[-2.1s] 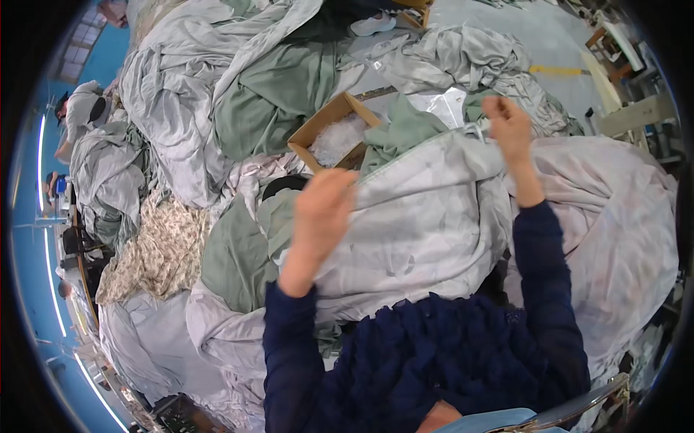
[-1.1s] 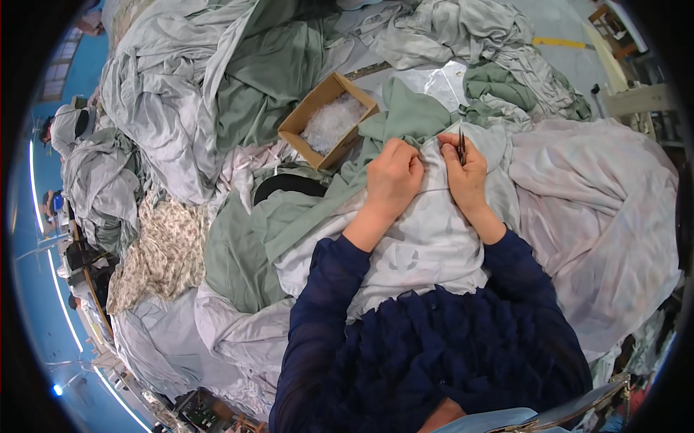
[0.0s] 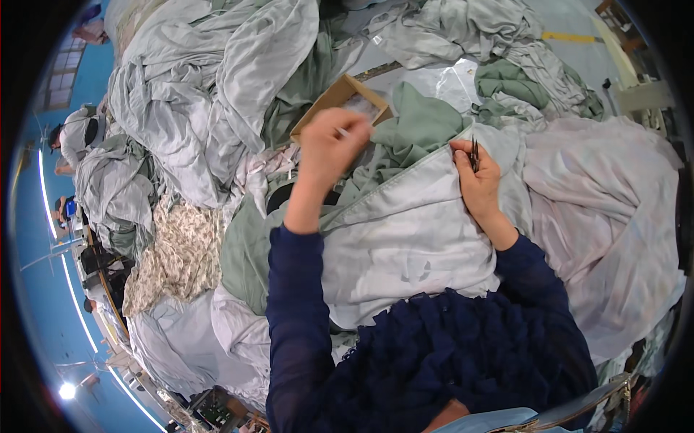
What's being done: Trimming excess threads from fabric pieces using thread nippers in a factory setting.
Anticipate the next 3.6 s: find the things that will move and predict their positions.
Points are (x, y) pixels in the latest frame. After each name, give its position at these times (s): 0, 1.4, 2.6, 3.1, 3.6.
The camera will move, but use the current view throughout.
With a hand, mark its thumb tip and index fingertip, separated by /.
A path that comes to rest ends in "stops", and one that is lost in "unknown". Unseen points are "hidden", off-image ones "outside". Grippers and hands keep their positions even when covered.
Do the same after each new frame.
black thread nippers: (475, 155) (474, 155) (441, 177) (428, 183) (421, 212)
green and pale grey fabric cover: (401, 216) (399, 220) (414, 200) (421, 210) (398, 228)
left hand: (370, 135)/(362, 116) (368, 133)/(362, 113) (320, 143)/(324, 142) (360, 222)/(360, 219) (306, 345)/(306, 337)
right hand: (459, 153)/(455, 145) (457, 154)/(453, 147) (443, 179)/(438, 164) (432, 184)/(422, 155) (435, 213)/(420, 198)

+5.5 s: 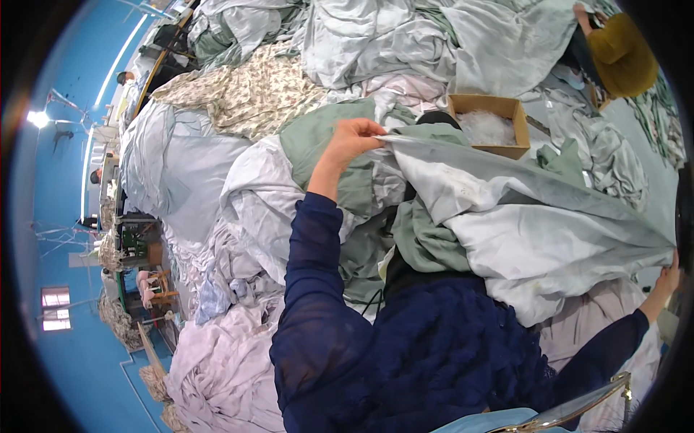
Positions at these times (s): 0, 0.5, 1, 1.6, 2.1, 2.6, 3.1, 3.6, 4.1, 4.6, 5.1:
black thread nippers: (677, 260) (676, 265) (674, 265) (652, 249) (610, 225) (598, 229) (590, 255) (560, 249) (558, 252) stops
green and pale grey fabric cover: (504, 222) (508, 220) (510, 224) (591, 235) (545, 249) (522, 233) (521, 250) (515, 255) (516, 256) (519, 255) (524, 265)
left hand: (381, 143)/(383, 134) (397, 154)/(398, 143) (387, 139)/(389, 140) (588, 161)/(584, 141) (528, 214)/(539, 204) (460, 166)/(465, 159) (548, 228)/(549, 212) (543, 230)/(544, 227) (542, 231)/(544, 229) stops
right hand: (677, 249)/(675, 247) (674, 255)/(672, 252) (671, 258)/(669, 260) (502, 264)/(491, 248) (596, 222)/(601, 208) (585, 227)/(585, 229) (582, 248)/(584, 248) (556, 247)/(566, 238) (553, 247)/(561, 239) (555, 249)/(561, 241) (553, 254)/(563, 244)

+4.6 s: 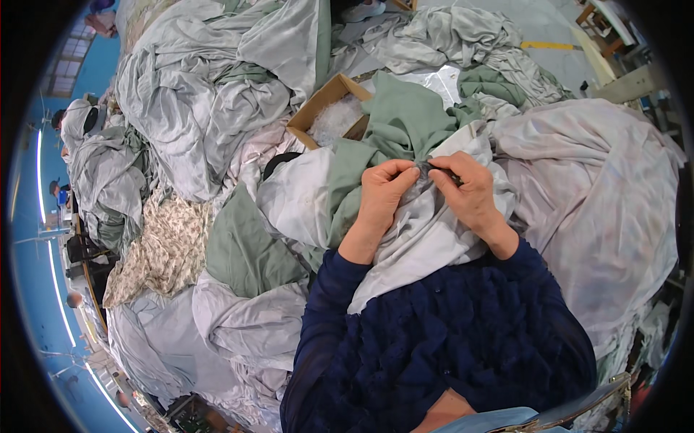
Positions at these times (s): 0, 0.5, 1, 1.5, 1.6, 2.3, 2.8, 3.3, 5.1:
black thread nippers: (446, 172) (445, 178) (446, 181) (460, 168) (464, 157) (459, 76) (436, 112) (435, 106) (457, 166)
green and pale grey fabric cover: (412, 211) (422, 216) (426, 220) (425, 216) (426, 217) (401, 187) (397, 188) (386, 198) (390, 196)
left hand: (416, 172)/(417, 167) (413, 178)/(413, 176) (420, 184)/(422, 179) (419, 182)/(421, 179) (416, 181)/(418, 177) (374, 118)/(376, 111) (389, 129)/(393, 132) (357, 162)/(357, 153) (391, 218)/(386, 204)
right hand: (437, 174)/(436, 163) (440, 181)/(439, 165) (445, 184)/(444, 171) (452, 173)/(455, 157) (449, 172)/(451, 149) (448, 92)/(463, 91) (415, 117)/(415, 102) (428, 124)/(427, 116) (461, 164)/(455, 156)

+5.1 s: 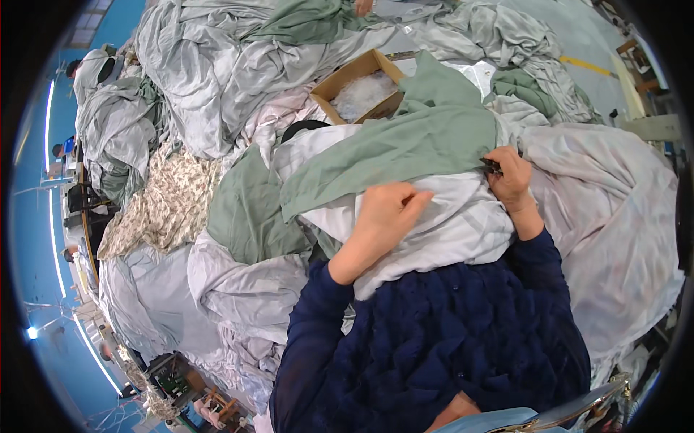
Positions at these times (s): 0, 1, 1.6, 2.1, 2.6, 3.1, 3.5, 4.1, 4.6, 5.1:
black thread nippers: (491, 167) (476, 135) (555, 91) (562, 123) (577, 120) (559, 78) (565, 80) (559, 79) (537, 88) (560, 41)
green and pale grey fabric cover: (418, 182) (453, 181) (397, 154) (385, 185) (383, 189) (386, 175) (382, 176) (439, 151) (466, 146) (420, 113)
left hand: (417, 205)/(415, 190) (413, 140)/(429, 123) (112, 182)/(114, 169) (238, 212)/(233, 201) (240, 212)/(235, 198) (233, 196)/(235, 192) (235, 194)/(238, 193) (339, 92)/(336, 73) (481, 62)/(466, 69) (116, 118)/(121, 104)
right hand: (495, 165)/(492, 156) (464, 144)/(469, 129) (546, 101)/(553, 91) (554, 126)/(556, 119) (568, 121)/(566, 113) (550, 78)/(549, 78) (549, 81)/(547, 81) (545, 78)/(547, 81) (519, 102)/(528, 99) (553, 49)/(557, 37)

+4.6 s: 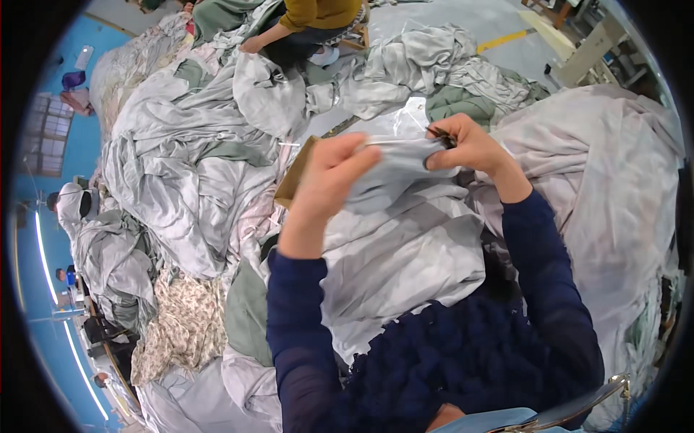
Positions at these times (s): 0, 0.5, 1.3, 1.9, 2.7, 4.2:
black thread nippers: (442, 135) (446, 69) (384, 153) (332, 222) (389, 161) (251, 137)
green and pale grey fabric cover: (396, 233) (339, 237) (356, 268) (342, 273) (368, 254) (355, 258)
left hand: (376, 154)/(367, 166) (123, 298)/(121, 284) (260, 342)/(257, 338) (269, 343)/(269, 339) (276, 334)/(278, 330) (306, 319)/(309, 321)
right hand: (431, 161)/(439, 150) (444, 81)/(441, 67) (383, 162)/(368, 155) (335, 232)/(323, 216) (381, 176)/(376, 167) (255, 149)/(258, 147)

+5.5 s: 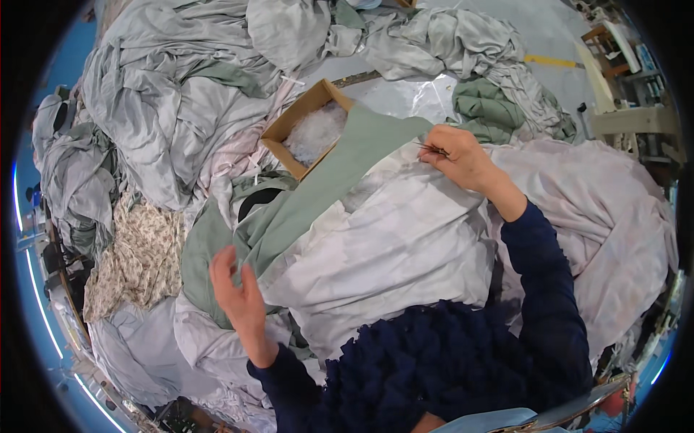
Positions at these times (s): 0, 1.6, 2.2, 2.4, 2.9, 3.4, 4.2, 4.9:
black thread nippers: (434, 149) (444, 153) (455, 167) (455, 161) (432, 150) (443, 138) (449, 184) (474, 166)
green and pale grey fabric cover: (363, 222) (387, 226) (389, 227) (390, 228) (394, 227) (391, 231) (386, 237) (386, 240)
left hand: (249, 269)/(239, 251) (407, 148)/(408, 154) (393, 144)/(394, 147) (396, 146)/(396, 150) (398, 148)/(399, 154) (400, 151)/(399, 159) (393, 147)/(393, 153) (374, 148)/(374, 150)
right hand: (432, 157)/(432, 152) (422, 156)/(422, 156) (439, 177)/(443, 182) (437, 171)/(439, 170) (418, 164)/(422, 169) (420, 152)/(421, 157) (430, 192)/(427, 192) (458, 168)/(457, 177)

